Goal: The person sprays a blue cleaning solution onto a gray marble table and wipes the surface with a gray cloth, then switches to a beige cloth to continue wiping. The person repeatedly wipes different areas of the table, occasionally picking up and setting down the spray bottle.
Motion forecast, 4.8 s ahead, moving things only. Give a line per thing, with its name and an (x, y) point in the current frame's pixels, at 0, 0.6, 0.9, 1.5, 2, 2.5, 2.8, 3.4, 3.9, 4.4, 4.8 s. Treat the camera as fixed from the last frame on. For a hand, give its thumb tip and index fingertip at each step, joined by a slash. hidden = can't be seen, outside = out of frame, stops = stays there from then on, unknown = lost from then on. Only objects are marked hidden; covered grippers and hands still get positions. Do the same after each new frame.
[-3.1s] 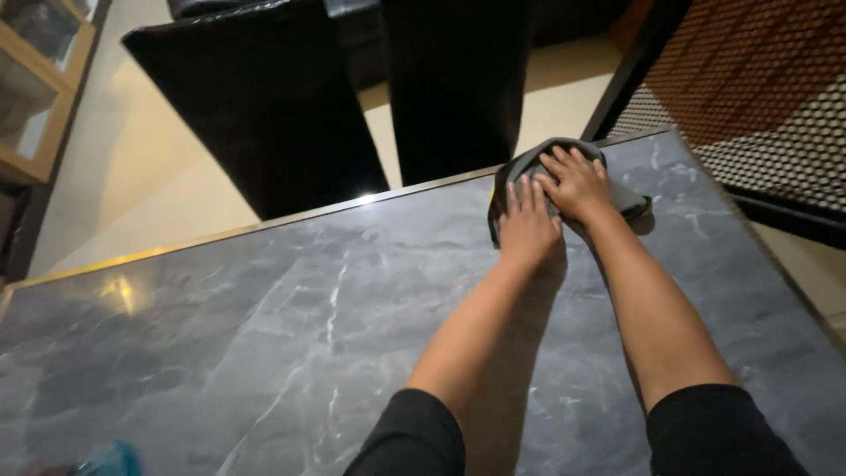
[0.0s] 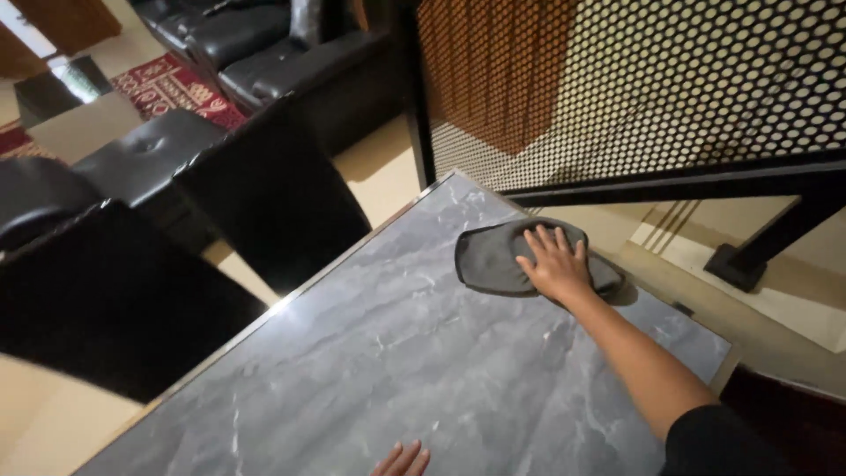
dark gray cloth: (526, 258) (427, 315) (371, 380) (568, 326) (614, 348) (515, 402) (581, 438) (606, 410) outside outside outside
right hand: (517, 257)/(527, 232) (415, 317)/(419, 285) (370, 381)/(363, 344) (562, 325)/(563, 292) (608, 352)/(619, 319) (513, 400)/(527, 365) (585, 435)/(603, 404) (599, 390)/(615, 368) outside outside outside

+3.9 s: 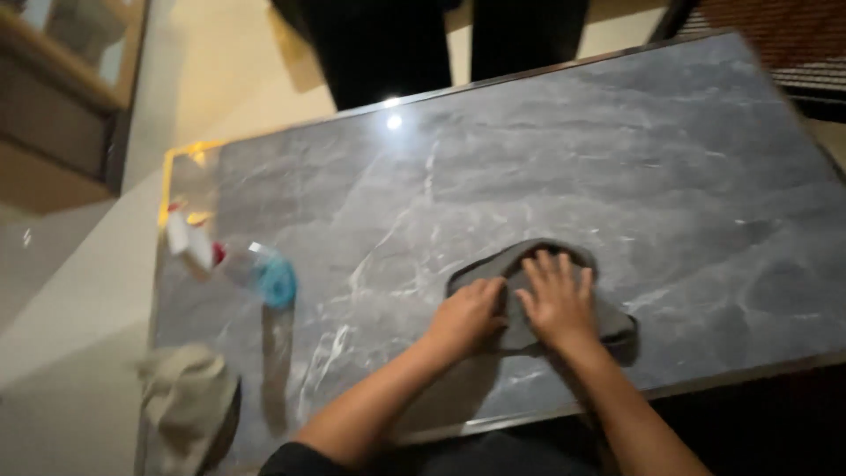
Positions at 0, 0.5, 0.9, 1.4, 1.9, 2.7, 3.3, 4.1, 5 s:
dark gray cloth: (529, 296) (391, 369) (478, 346) (403, 281) (446, 378) (373, 385) (555, 313) (410, 327) (547, 267)
left hand: (504, 322)/(499, 288) (375, 418)/(362, 366) (470, 398)/(444, 329) (396, 324)/(371, 263) (434, 433)/(412, 357) (375, 444)/(337, 371) (534, 361)/(522, 284) (402, 367)/(376, 305) (526, 288)/(522, 230)
right hand: (519, 292)/(529, 261) (389, 403)/(371, 355) (475, 373)/(457, 326) (393, 303)/(387, 262) (451, 407)/(426, 362) (386, 423)/(354, 387) (549, 338)/(533, 302) (413, 351)/(396, 316) (540, 273)/(544, 240)

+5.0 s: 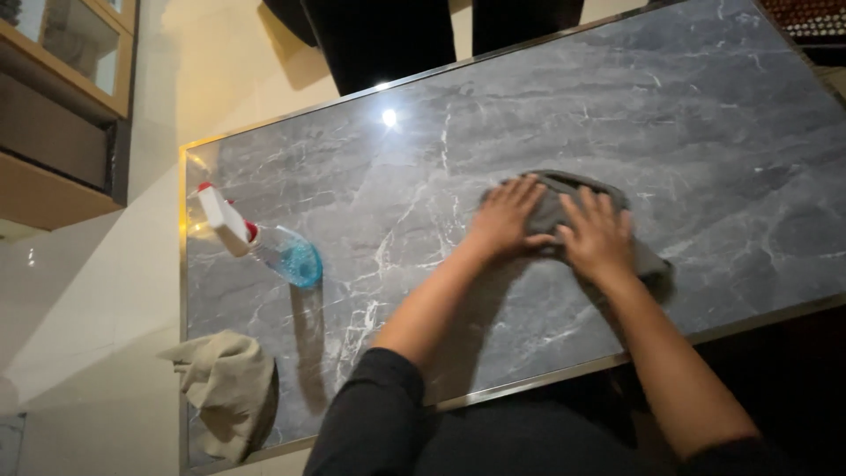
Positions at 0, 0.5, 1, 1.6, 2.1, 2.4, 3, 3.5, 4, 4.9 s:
dark gray cloth: (568, 222) (416, 213) (428, 198) (424, 170) (477, 229) (585, 222) (402, 307) (570, 277) (590, 294) (361, 328)
left hand: (550, 244)/(541, 188) (413, 238)/(381, 197) (426, 217)/(393, 174) (423, 189)/(393, 150) (476, 247)/(443, 213) (570, 260)/(548, 200) (407, 342)/(365, 290) (562, 311)/(542, 241) (572, 337)/(564, 269) (367, 367)/(323, 327)
right hand: (562, 228)/(564, 196) (419, 225)/(406, 197) (431, 206)/(417, 180) (428, 175)/(413, 149) (482, 240)/(457, 211) (583, 241)/(568, 202) (412, 323)/(388, 290) (573, 282)/(567, 252) (585, 309)/(584, 274) (365, 352)/(340, 318)

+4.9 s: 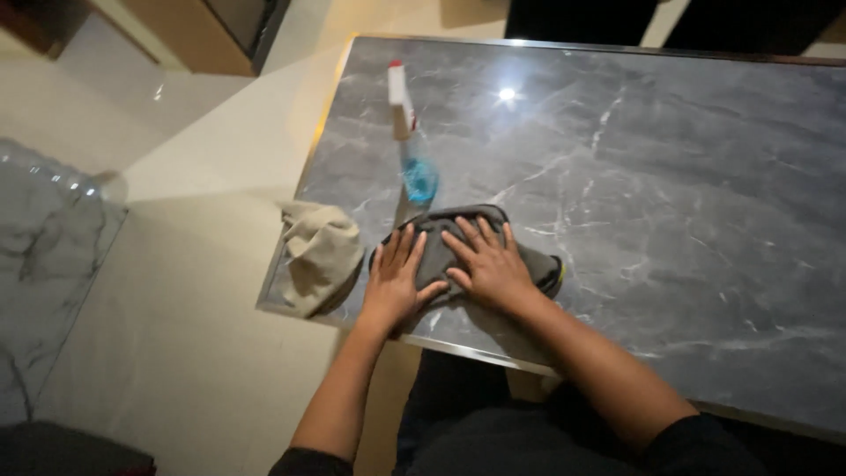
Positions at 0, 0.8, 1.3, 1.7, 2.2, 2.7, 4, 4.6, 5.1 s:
dark gray cloth: (455, 254) (427, 269) (470, 246) (451, 306) (451, 306) (451, 306) (480, 268) (535, 213) (553, 176)
beige cloth: (320, 253) (320, 253) (361, 236) (491, 228) (601, 226) (587, 201) (656, 291) (707, 255) (629, 294)
left hand: (446, 290)/(422, 237) (385, 265)/(360, 236) (349, 255)/(343, 221) (471, 215)/(478, 191) (537, 219)/(550, 197) (501, 167)/(539, 153) (522, 303)/(515, 251) (577, 244)/(575, 198) (581, 198)/(592, 167)
right hand: (451, 275)/(443, 236) (419, 289)/(404, 259) (470, 268)/(464, 236) (517, 259)/(531, 225) (697, 205)/(699, 187) (619, 247)/(709, 213) (634, 292)/(639, 264) (676, 245)/(691, 212) (620, 291)/(620, 266)

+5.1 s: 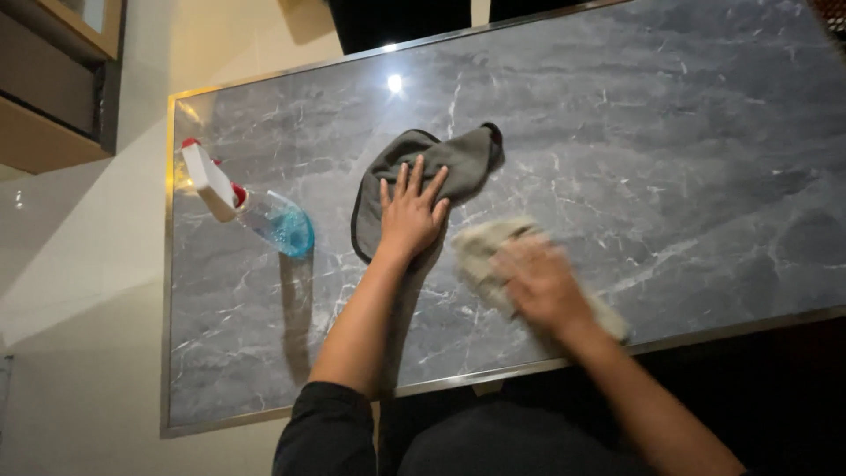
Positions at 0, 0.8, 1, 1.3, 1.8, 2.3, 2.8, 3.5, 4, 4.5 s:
dark gray cloth: (416, 188) (371, 336) (295, 347) (217, 345) (181, 285) (241, 345) (380, 302) (542, 249) (426, 296) (500, 291)
beige cloth: (522, 275) (503, 306) (448, 317) (358, 358) (266, 330) (348, 358) (487, 316) (691, 264) (579, 237) (659, 224)
left hand: (445, 203)/(444, 170) (393, 367)/(408, 328) (324, 367)/(323, 327) (248, 345)/(226, 315) (200, 288)/(190, 259) (269, 351)/(245, 320) (413, 333)/(401, 289) (570, 286)/(581, 248) (450, 333)/(465, 298) (525, 332)/(546, 295)
right hand: (506, 283)/(497, 260) (478, 328)/(458, 303) (429, 345)/(405, 328) (356, 388)/(325, 378) (250, 360)/(227, 348) (321, 393)/(299, 382) (464, 333)/(447, 312) (679, 259)/(678, 240) (566, 230)/(564, 218) (648, 226)/(648, 205)

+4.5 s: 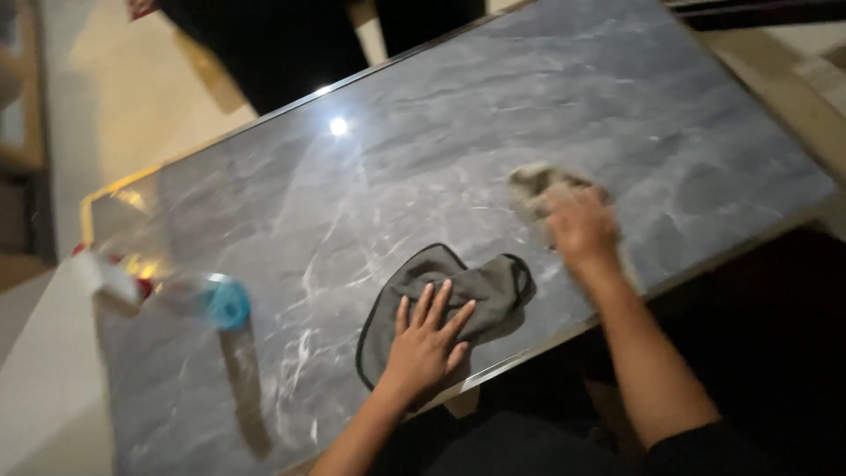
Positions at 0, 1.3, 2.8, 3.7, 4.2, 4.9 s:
dark gray cloth: (436, 311) (529, 253) (454, 231) (385, 190) (393, 183) (402, 174)
beige cloth: (562, 212) (797, 158) (548, 84) (621, 11) (532, 49) (524, 6)
left hand: (464, 346)/(472, 305) (544, 304)/(562, 258) (479, 268)/(482, 222) (418, 223)/(402, 184) unknown
right hand: (553, 216)/(548, 197) (779, 130)/(798, 114) (533, 83)/(532, 68) (595, 10)/outside (521, 54)/(514, 33) (498, 6)/outside

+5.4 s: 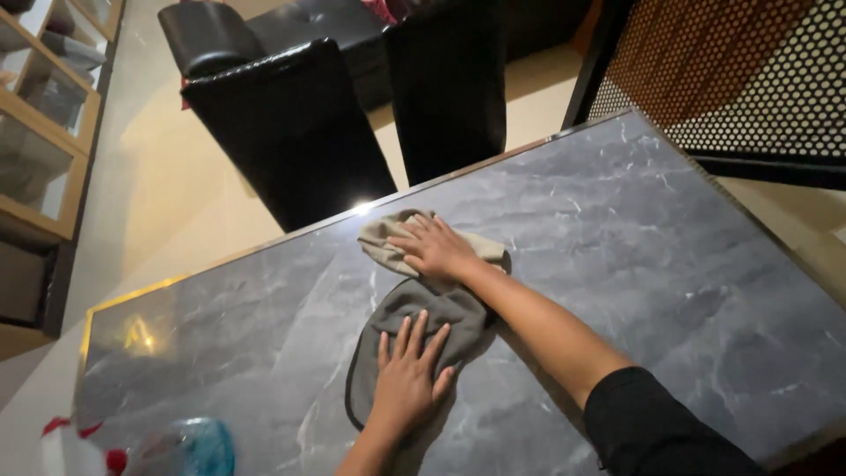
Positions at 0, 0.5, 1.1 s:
dark gray cloth: (415, 344) (371, 445) outside
beige cloth: (423, 245) (505, 287) (644, 304)
left hand: (452, 374)/(446, 331) (404, 475)/(401, 427) outside
right hand: (405, 260)/(389, 240) (485, 293)/(473, 286) (618, 295)/(623, 279)

